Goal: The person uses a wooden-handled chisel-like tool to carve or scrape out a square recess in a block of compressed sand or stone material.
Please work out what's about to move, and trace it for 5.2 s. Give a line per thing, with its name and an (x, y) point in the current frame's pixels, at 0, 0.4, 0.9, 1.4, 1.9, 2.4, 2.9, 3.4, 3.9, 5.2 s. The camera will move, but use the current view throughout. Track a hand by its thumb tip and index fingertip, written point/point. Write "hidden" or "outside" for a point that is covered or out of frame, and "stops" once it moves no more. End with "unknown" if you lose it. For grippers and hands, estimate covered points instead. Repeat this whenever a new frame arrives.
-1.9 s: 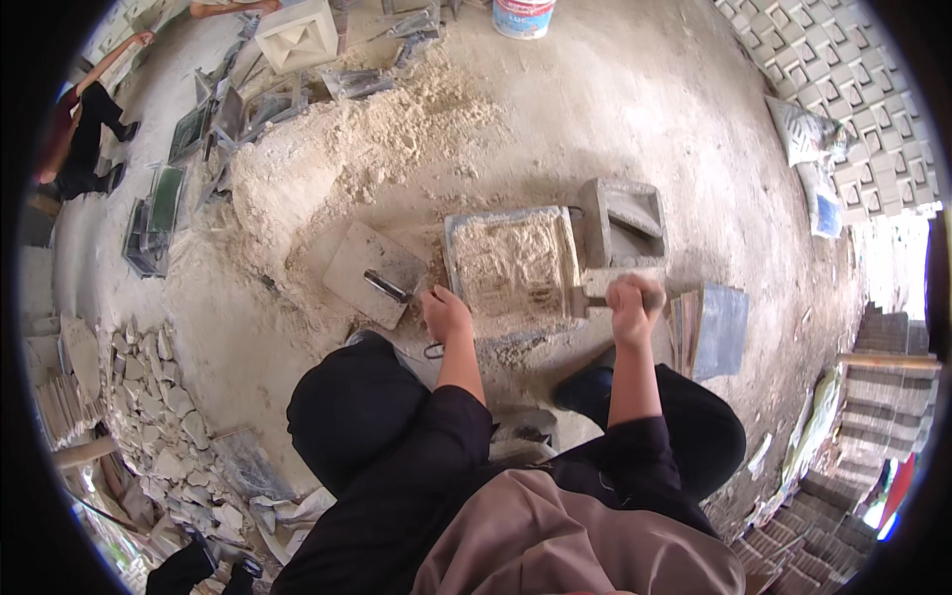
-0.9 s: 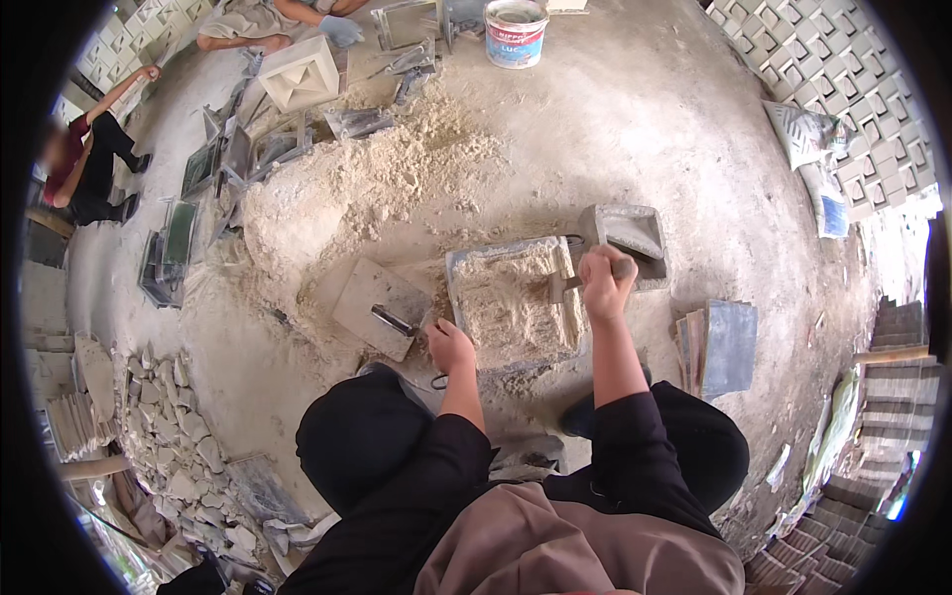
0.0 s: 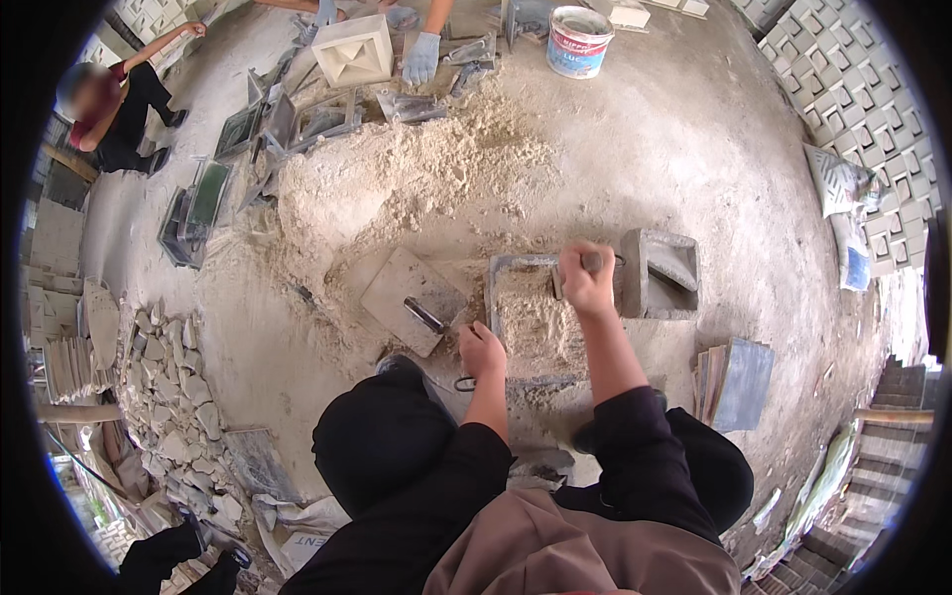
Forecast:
wooden-handled chisel tool: (577, 268) (591, 292) (602, 293) (619, 302) (611, 299) (604, 295) (606, 307) (598, 319) (586, 346) (569, 391)
right hand: (568, 249)/(573, 266) (601, 266)/(599, 283) (614, 276)/(624, 294) (645, 271)/(642, 303) (623, 269)/(623, 301) (617, 264)/(616, 294) (624, 275)/(625, 305) (615, 293)/(613, 318) (592, 344)/(596, 359) (583, 395)/(590, 407)

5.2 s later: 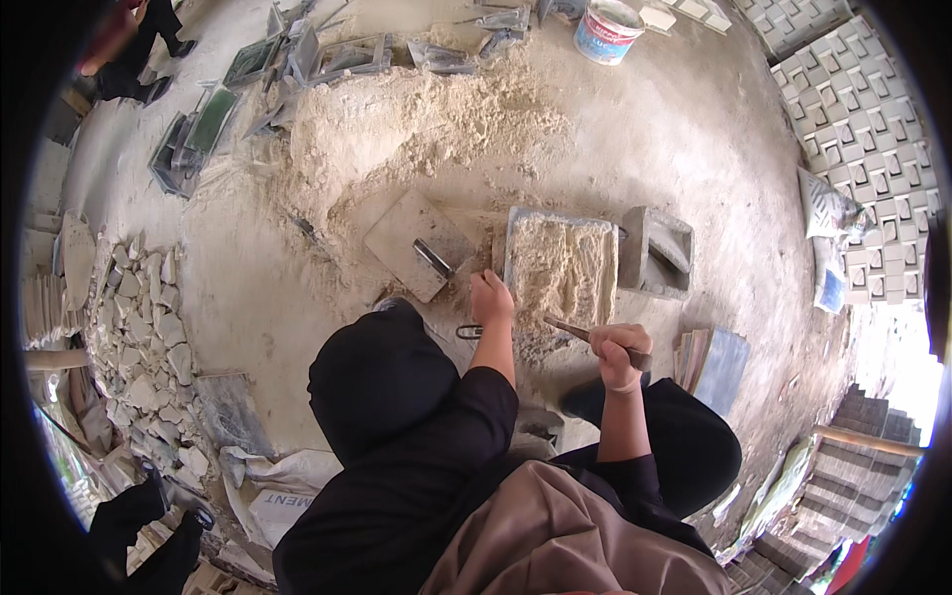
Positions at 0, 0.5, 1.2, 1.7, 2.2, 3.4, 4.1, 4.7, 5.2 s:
wooden-handled chisel tool: (589, 336) (574, 344) (561, 332) (567, 343) (574, 335) (580, 259) (578, 293) (574, 283) (577, 273)
right hand: (603, 340)/(607, 354) (574, 358)/(583, 361) (566, 350)/(576, 352) (555, 356)/(570, 355) (570, 348)/(579, 351) (598, 253)/(596, 268) (597, 284)/(594, 298) (596, 279)/(597, 297) (596, 259)/(591, 273)

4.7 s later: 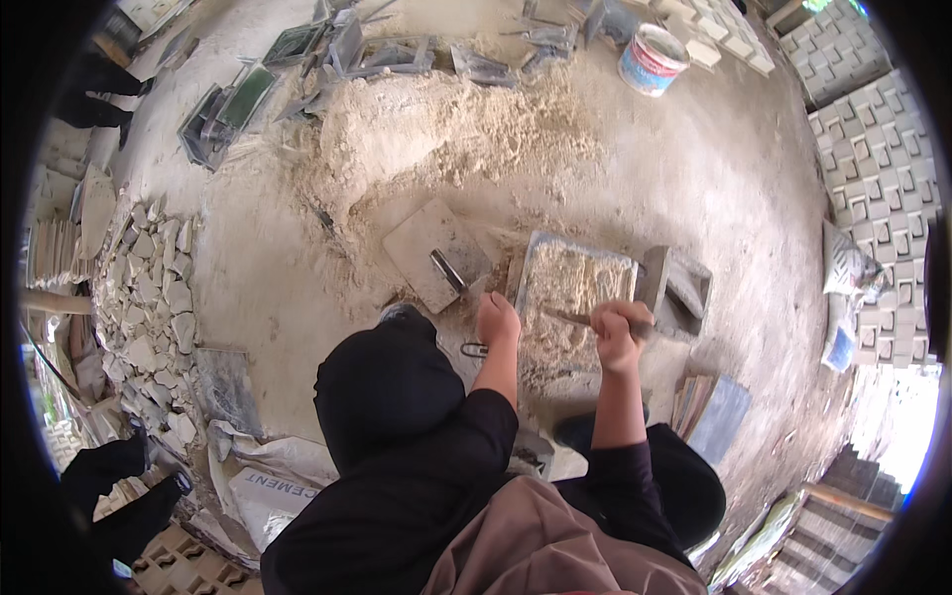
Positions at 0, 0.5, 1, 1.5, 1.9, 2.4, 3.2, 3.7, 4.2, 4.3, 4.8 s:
wooden-handled chisel tool: (589, 320) (594, 310) (603, 283) (586, 255) (588, 258) (587, 253) (589, 259) (585, 288) (581, 278) (570, 282) (583, 288)
right hand: (611, 320)/(610, 337) (615, 299)/(607, 313) (647, 251)/(637, 280) (619, 218)/(609, 254) (627, 220)/(620, 253) (618, 214)/(618, 246) (631, 218)/(626, 249) (614, 254)/(611, 286) (608, 244)/(602, 276) (601, 246)/(595, 277) (615, 251)/(610, 279)

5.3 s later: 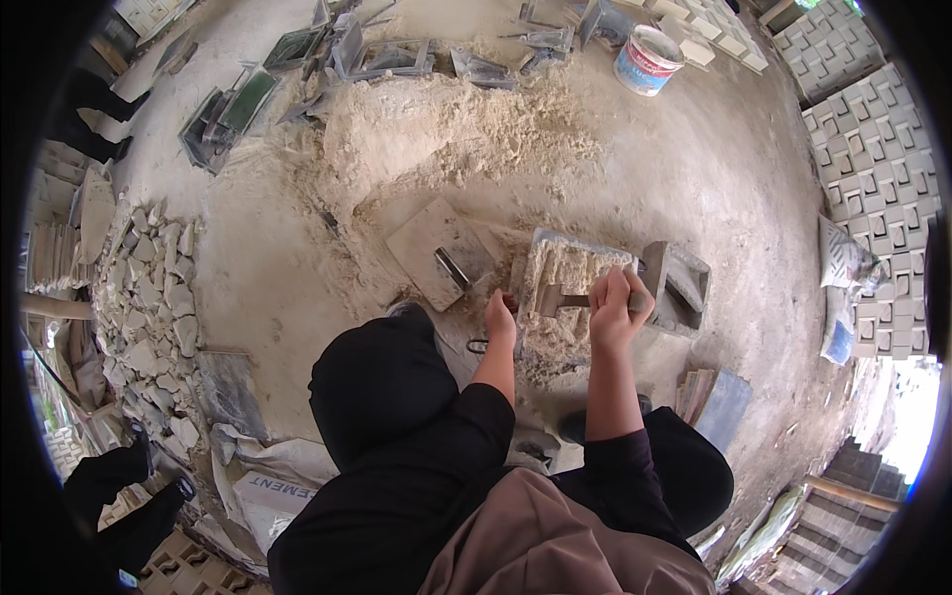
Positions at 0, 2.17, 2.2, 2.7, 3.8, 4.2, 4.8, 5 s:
wooden-handled chisel tool: (585, 300) (571, 309) (571, 311) (568, 331) (591, 291) (606, 265) (607, 246) (616, 255)
left hand: (495, 288)/(510, 295) (485, 289)/(505, 301) (485, 290)/(505, 302) (486, 292)/(507, 305) (492, 293)/(490, 301) stops
right hand: (611, 269)/(606, 298) (595, 278)/(590, 308) (595, 282)/(589, 311) (593, 312)/(587, 336) (615, 271)/(611, 296) (631, 239)/(627, 262) (638, 218)/(640, 244) (670, 233)/(670, 256)

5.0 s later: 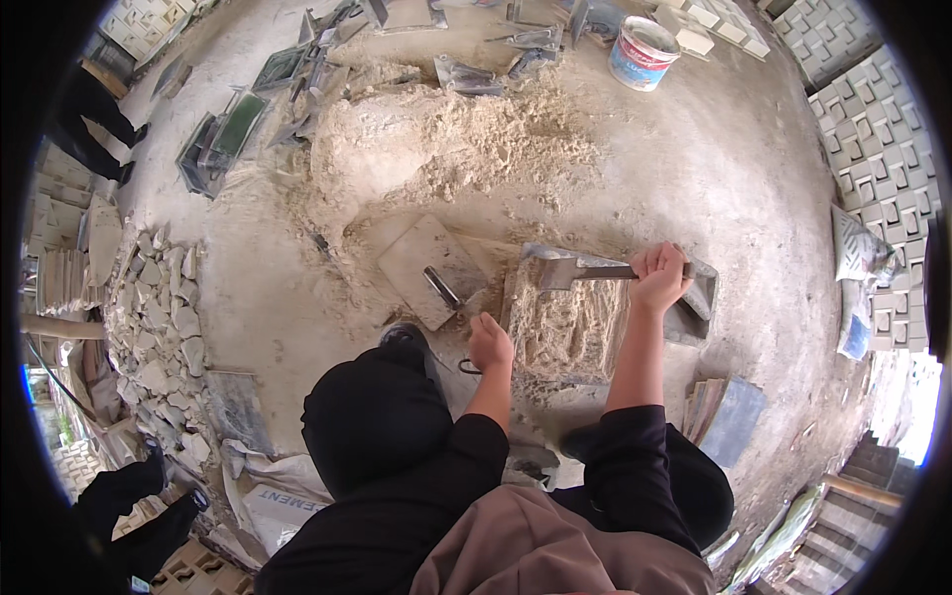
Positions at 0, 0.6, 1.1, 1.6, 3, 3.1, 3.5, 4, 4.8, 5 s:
wooden-handled chisel tool: (607, 272) (628, 295) (644, 318) (637, 309) (635, 278) (635, 280) (647, 298) (659, 315) (668, 286) (659, 285)
right hand: (666, 245)/(666, 272) (680, 277)/(682, 302) (699, 304)/(699, 327) (657, 289)/(656, 312) (653, 249)/(652, 270) (658, 254)/(656, 276) (679, 277)/(675, 301) (694, 291)/(690, 318) (694, 262)/(695, 287) (692, 263)/(692, 285)

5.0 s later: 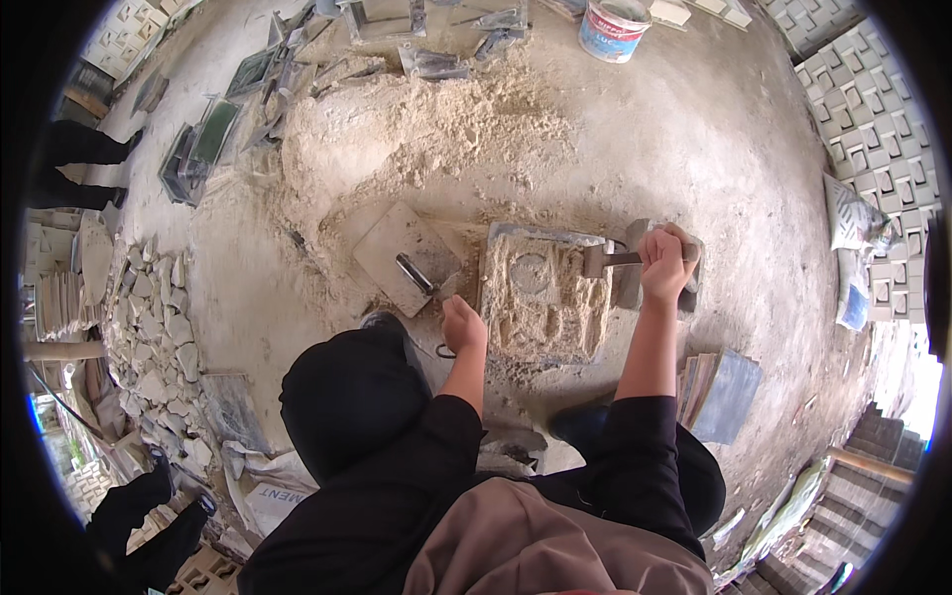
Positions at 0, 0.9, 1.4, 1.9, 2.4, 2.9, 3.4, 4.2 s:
wooden-handled chisel tool: (631, 257) (599, 288) (613, 303) (615, 301) (606, 312) (608, 300) (597, 304) (621, 303)
right hand: (665, 232)/(666, 255) (615, 278)/(618, 296) (642, 289)/(639, 307) (653, 284)/(647, 308) (671, 293)/(630, 319) (668, 286)/(632, 316) (652, 291)/(620, 321) (681, 291)/(636, 309)

